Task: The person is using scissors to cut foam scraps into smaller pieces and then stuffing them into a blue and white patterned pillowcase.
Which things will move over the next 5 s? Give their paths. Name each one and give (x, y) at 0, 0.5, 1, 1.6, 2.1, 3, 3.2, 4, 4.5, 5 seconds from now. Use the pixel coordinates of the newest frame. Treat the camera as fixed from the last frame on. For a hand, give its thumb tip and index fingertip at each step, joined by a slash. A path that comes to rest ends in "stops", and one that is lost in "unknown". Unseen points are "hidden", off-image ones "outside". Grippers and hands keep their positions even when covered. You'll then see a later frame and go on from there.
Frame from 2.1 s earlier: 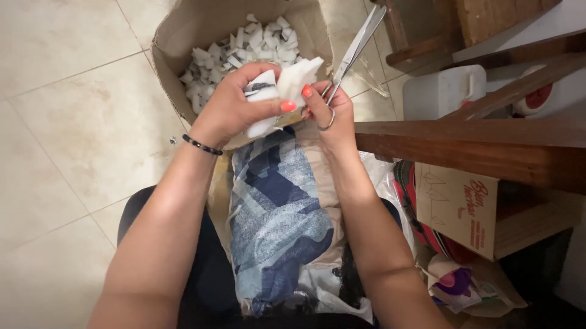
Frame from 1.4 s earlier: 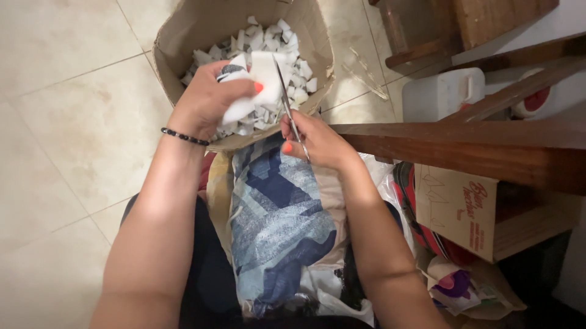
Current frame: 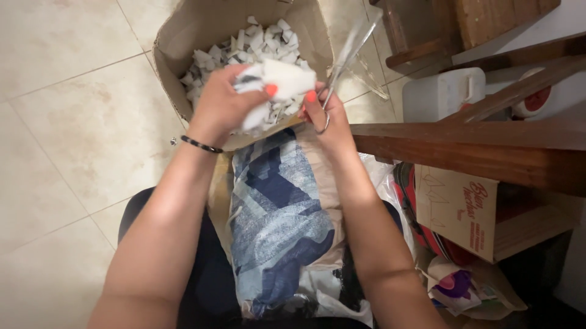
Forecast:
metal scissors: (337, 73) (283, 104) (278, 103) (279, 110) (275, 106) (281, 122) (279, 118) (304, 88) (329, 80) (335, 77)
bunch of white foam and gray scraps: (270, 84) (253, 80) (239, 78) (249, 84) (236, 79) (235, 91) (234, 90) (233, 78) (271, 89) (268, 79)
left hand: (280, 94)/(266, 74) (262, 84)/(251, 61) (252, 78)/(241, 62) (266, 89)/(258, 74) (250, 79)/(243, 65) (257, 100)/(237, 73) (256, 95)/(232, 72) (248, 59)/(233, 56) (262, 57)/(271, 58) (284, 77)/(278, 85)
right hand: (307, 93)/(303, 92) (278, 138)/(283, 142) (268, 134)/(279, 141) (275, 146)/(285, 143) (269, 133)/(276, 143) (294, 158)/(297, 158) (280, 151)/(292, 156) (288, 117)/(286, 115) (288, 102)/(293, 99) (298, 91)/(299, 94)

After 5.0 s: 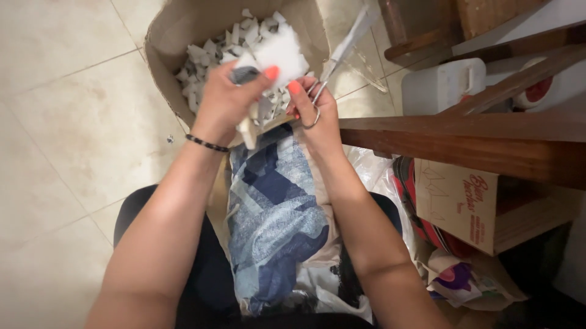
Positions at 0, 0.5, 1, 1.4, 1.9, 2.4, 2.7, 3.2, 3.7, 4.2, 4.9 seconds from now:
metal scissors: (330, 69) (277, 95) (285, 98) (274, 90) (274, 102) (283, 103) (275, 115) (280, 97) (312, 72) (287, 91) (271, 98)
bunch of white foam and gray scraps: (261, 73) (250, 74) (224, 62) (232, 70) (236, 75) (224, 67) (230, 80) (215, 65) (216, 56) (226, 53) (225, 58)
left hand: (277, 71)/(271, 79) (269, 70)/(258, 78) (232, 61)/(209, 77) (246, 72)/(239, 81) (254, 79)/(245, 86) (242, 67)/(230, 73) (256, 91)/(248, 96) (239, 58)/(232, 58) (233, 43)/(229, 44) (242, 51)/(223, 71) (248, 60)/(237, 71)
right hand: (292, 85)/(293, 88) (269, 117)/(263, 128) (284, 125)/(280, 133) (265, 125)/(279, 132) (274, 138)/(277, 139) (283, 134)/(285, 138) (287, 147)/(291, 151) (278, 130)/(289, 136) (279, 98)/(283, 98) (278, 118)/(271, 124) (273, 133)/(273, 138)

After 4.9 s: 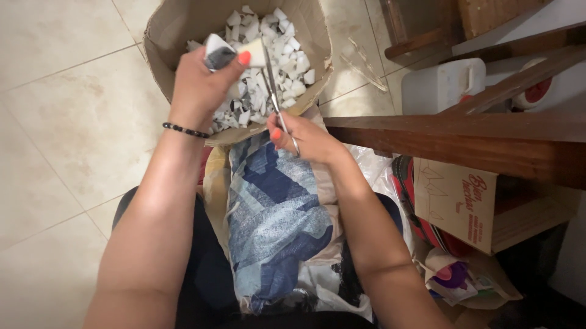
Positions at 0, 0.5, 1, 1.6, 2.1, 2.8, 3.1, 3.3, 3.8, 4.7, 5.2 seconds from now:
metal scissors: (273, 96) (280, 88) (317, 69) (328, 70) (365, 67) (326, 72) (284, 97) (285, 97) (290, 93) (276, 106) (271, 95)
bunch of white foam and gray scraps: (227, 55) (221, 56) (261, 87) (254, 85) (233, 66) (236, 60) (240, 63) (238, 65) (226, 56) (220, 52) (230, 60)
left hand: (251, 57)/(239, 68) (250, 48)/(242, 51) (267, 64)/(274, 66) (276, 82)/(262, 78) (258, 81)/(258, 62) (255, 70)/(248, 45) (255, 64)/(254, 47) (251, 67)/(251, 62) (241, 57)/(228, 46) (234, 48)/(222, 34) (253, 62)/(240, 54)
right hand: (275, 131)/(274, 136) (273, 120)/(276, 126) (281, 93)/(292, 101) (289, 87)/(293, 90) (328, 69)/(330, 82) (308, 95)/(296, 96) (289, 134)/(279, 133) (292, 132)/(286, 134) (296, 120)/(289, 128) (274, 138)/(274, 138) (258, 127)/(277, 131)

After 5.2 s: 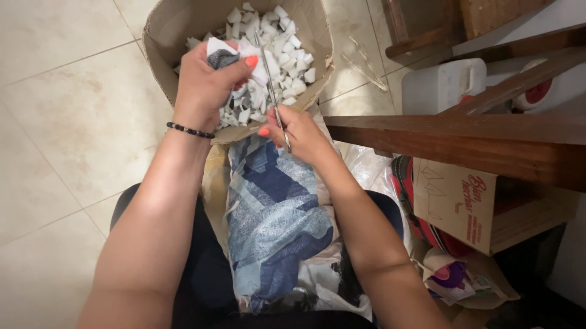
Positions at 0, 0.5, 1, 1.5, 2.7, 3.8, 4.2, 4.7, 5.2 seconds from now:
metal scissors: (272, 94) (276, 105) (272, 96) (274, 93) (327, 68) (272, 92) (277, 89) (273, 99) (265, 96)
bunch of white foam and gray scraps: (231, 58) (210, 47) (235, 62) (242, 68) (284, 77) (259, 65) (263, 66) (249, 70) (237, 64)
left hand: (254, 61)/(240, 53) (227, 37)/(212, 41) (258, 65)/(250, 58) (263, 80)/(252, 72) (280, 83)/(277, 70) (257, 67)/(248, 55) (259, 78)/(256, 66) (262, 67)/(249, 60) (250, 65)/(238, 52)
right hand: (259, 126)/(277, 131) (275, 130)/(274, 137) (264, 128)/(270, 131) (267, 124)/(268, 132) (293, 89)/(293, 84) (257, 119)/(269, 130) (264, 115)/(270, 125) (265, 134)/(272, 132) (254, 126)/(264, 134)

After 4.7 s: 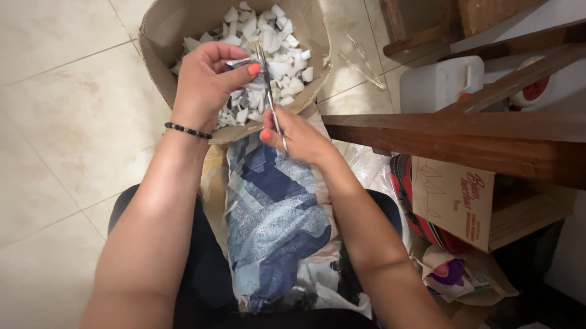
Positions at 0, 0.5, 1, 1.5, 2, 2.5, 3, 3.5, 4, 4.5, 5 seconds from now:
metal scissors: (270, 99) (262, 95) (267, 93) (274, 98) (274, 96) (262, 96) (265, 96) (265, 97) (418, 235) (369, 291) (400, 302)
bunch of white foam and gray scraps: (245, 69) (233, 63) (236, 66) (247, 66) (238, 49) (242, 57) (248, 65) (238, 51) hidden hidden hidden
blue and white patterned pillowcase: (279, 219) (279, 219) (279, 219) (279, 219) (279, 219) (279, 219) (279, 219) (279, 219) (279, 219) (297, 218) (307, 230)
left hand: (258, 67)/(245, 59) (246, 65)/(235, 51) (251, 72)/(234, 61) (252, 71)/(242, 60) (238, 59)/(220, 47) (247, 69)/(223, 53) (245, 79)/(221, 57) (234, 77)/(216, 57) (319, 206)/(306, 214) (305, 317)/(324, 268) (299, 296)/(303, 294)
right hand: (263, 133)/(269, 131) (251, 126)/(262, 134) (258, 124)/(268, 132) (275, 125)/(271, 132) (271, 126)/(269, 131) (253, 128)/(265, 134) (256, 125)/(264, 135) (259, 121)/(260, 135) (385, 263)/(399, 242) (356, 310)/(375, 296) (376, 316)/(391, 314)

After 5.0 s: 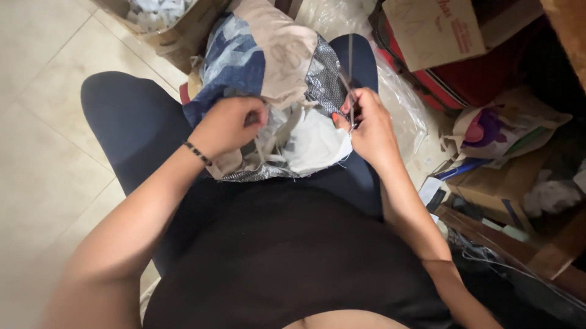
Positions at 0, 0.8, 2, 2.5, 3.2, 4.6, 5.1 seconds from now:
metal scissors: (351, 91) outside outside outside outside outside (350, 67)
left hand: (259, 127)/(262, 124) outside outside outside outside outside (273, 127)/(276, 127)
right hand: (335, 117)/(347, 107) (164, 41)/(194, 32) (145, 18)/(185, 25) (160, 12)/(183, 13) (158, 12)/(181, 13) outside (318, 120)/(339, 104)

